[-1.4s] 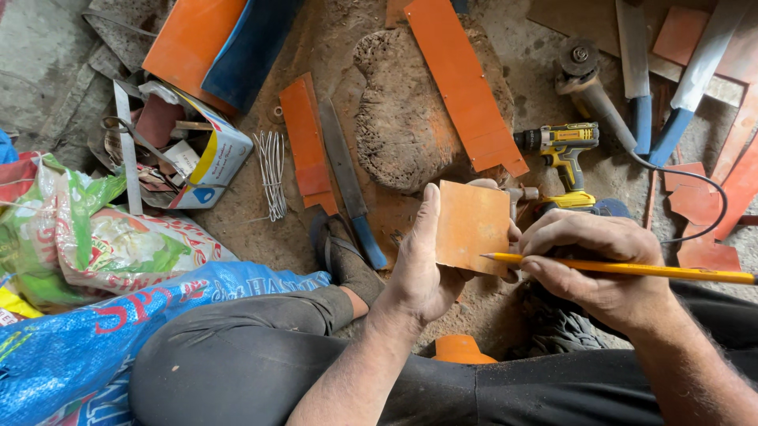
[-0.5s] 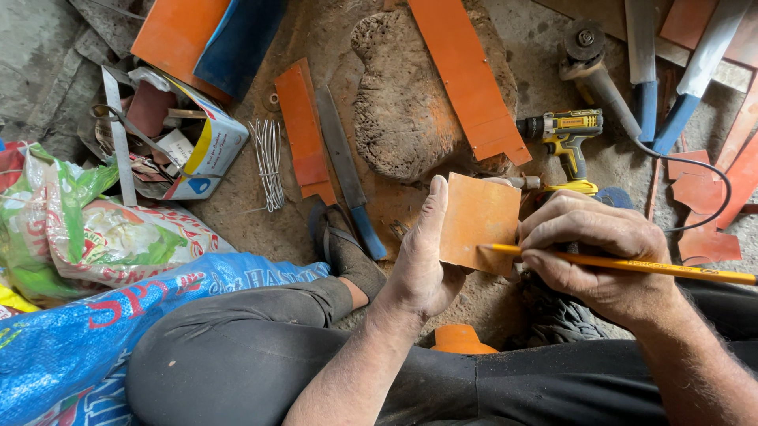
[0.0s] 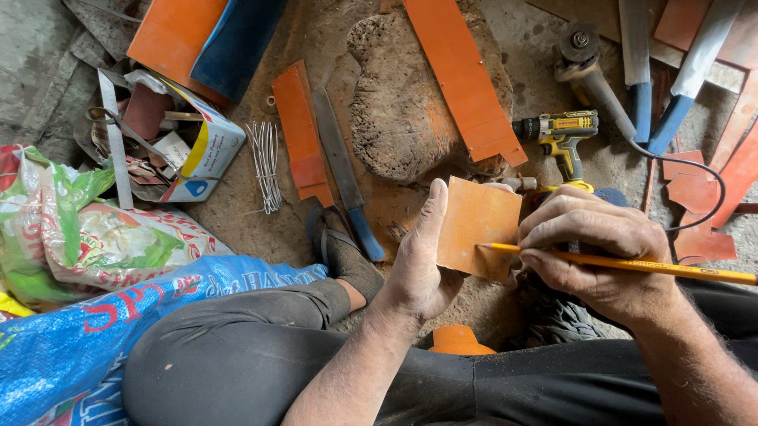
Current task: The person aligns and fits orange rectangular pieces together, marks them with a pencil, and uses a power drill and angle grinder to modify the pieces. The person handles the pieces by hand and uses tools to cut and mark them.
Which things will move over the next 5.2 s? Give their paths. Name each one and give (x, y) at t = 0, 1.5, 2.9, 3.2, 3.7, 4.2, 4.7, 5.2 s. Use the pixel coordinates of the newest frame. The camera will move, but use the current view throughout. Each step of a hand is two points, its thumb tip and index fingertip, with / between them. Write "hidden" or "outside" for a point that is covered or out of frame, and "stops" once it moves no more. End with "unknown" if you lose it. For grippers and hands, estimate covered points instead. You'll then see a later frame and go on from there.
small orange square piece: (478, 228) (487, 240) (489, 242) (488, 240) (469, 223) (344, 151) (313, 160) (320, 165)
yellow pencil: (618, 264) (647, 257) (655, 258) (659, 261) (657, 248) (527, 146) (460, 222) (452, 225)
left hand: (432, 186)/(500, 192) (445, 193)/(512, 201) (448, 196)/(516, 209) (447, 193)/(514, 205) (423, 184)/(501, 193) (287, 149)/(330, 101) (254, 165)/(292, 112) (264, 166)/(300, 117)
right hand: (522, 264)/(528, 253) (536, 249)/(544, 240) (544, 238)/(552, 228) (546, 249)/(552, 241) (569, 227)/(570, 203) (531, 189)/(521, 201) (485, 227)/(489, 224) (473, 229)/(477, 223)

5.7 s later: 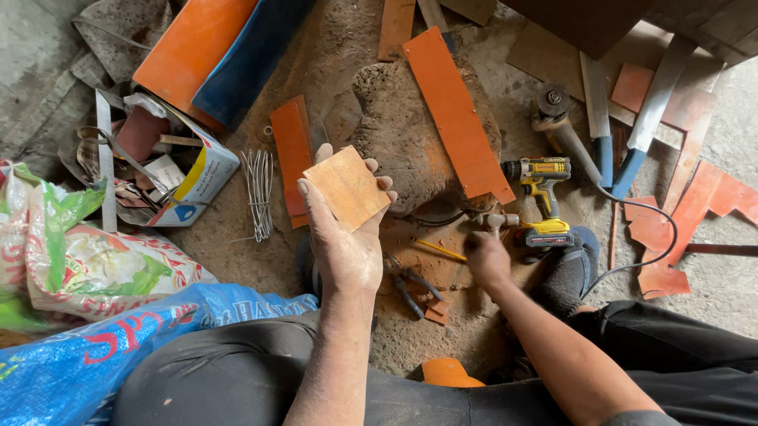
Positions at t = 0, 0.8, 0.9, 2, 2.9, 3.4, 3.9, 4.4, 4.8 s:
small orange square piece: (347, 188) (395, 184) (400, 180) (434, 171) (458, 204) (552, 241) (526, 256) (522, 262) (520, 276)
yellow and black cordless drill: (541, 187) (541, 187) (545, 189) (533, 209) stops
corded angle grinder: (565, 135) (565, 135) (565, 135) (565, 135) (602, 147) (628, 167) (586, 186) (572, 191) (580, 207)
left hand: (297, 185)/(330, 144) (356, 172)/(385, 146) (362, 169)/(392, 146) (406, 150)/(435, 143) (484, 218)/(476, 194) (598, 280)/(560, 205) (580, 294)/(556, 212) (568, 291)/(545, 215) (574, 310)/(550, 230)
right hand: (466, 248)/(468, 239) (522, 169)/(528, 165) (557, 166)/(564, 168) (545, 202)/(559, 220) (584, 153)/(583, 153) (611, 165)/(601, 140) (664, 150)/(586, 158) (656, 134)/(561, 166) (667, 162)/(574, 159)

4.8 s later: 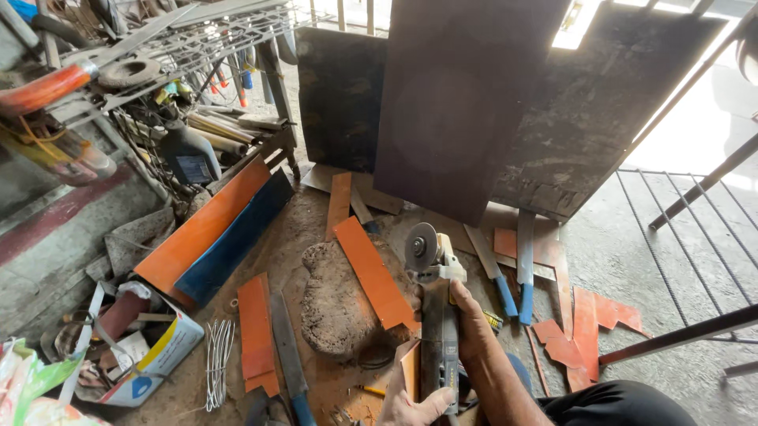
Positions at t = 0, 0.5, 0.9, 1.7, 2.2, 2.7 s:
small orange square piece: (410, 372) (381, 339) (343, 295) (340, 284) stops
corded angle grinder: (437, 317) (438, 295) (430, 281) (416, 324) (417, 333) (416, 335)
left hand: (448, 391)/(426, 336) (364, 314)/(399, 312) (309, 278)/(343, 265) (309, 266)/(343, 259) (315, 269)/(346, 262) (319, 272)/(348, 264)
right hand: (458, 281)/(424, 288) (422, 284)/(443, 250) (414, 316)/(436, 264) (407, 357)/(426, 284) (411, 366)/(428, 293) (410, 367)/(427, 293)

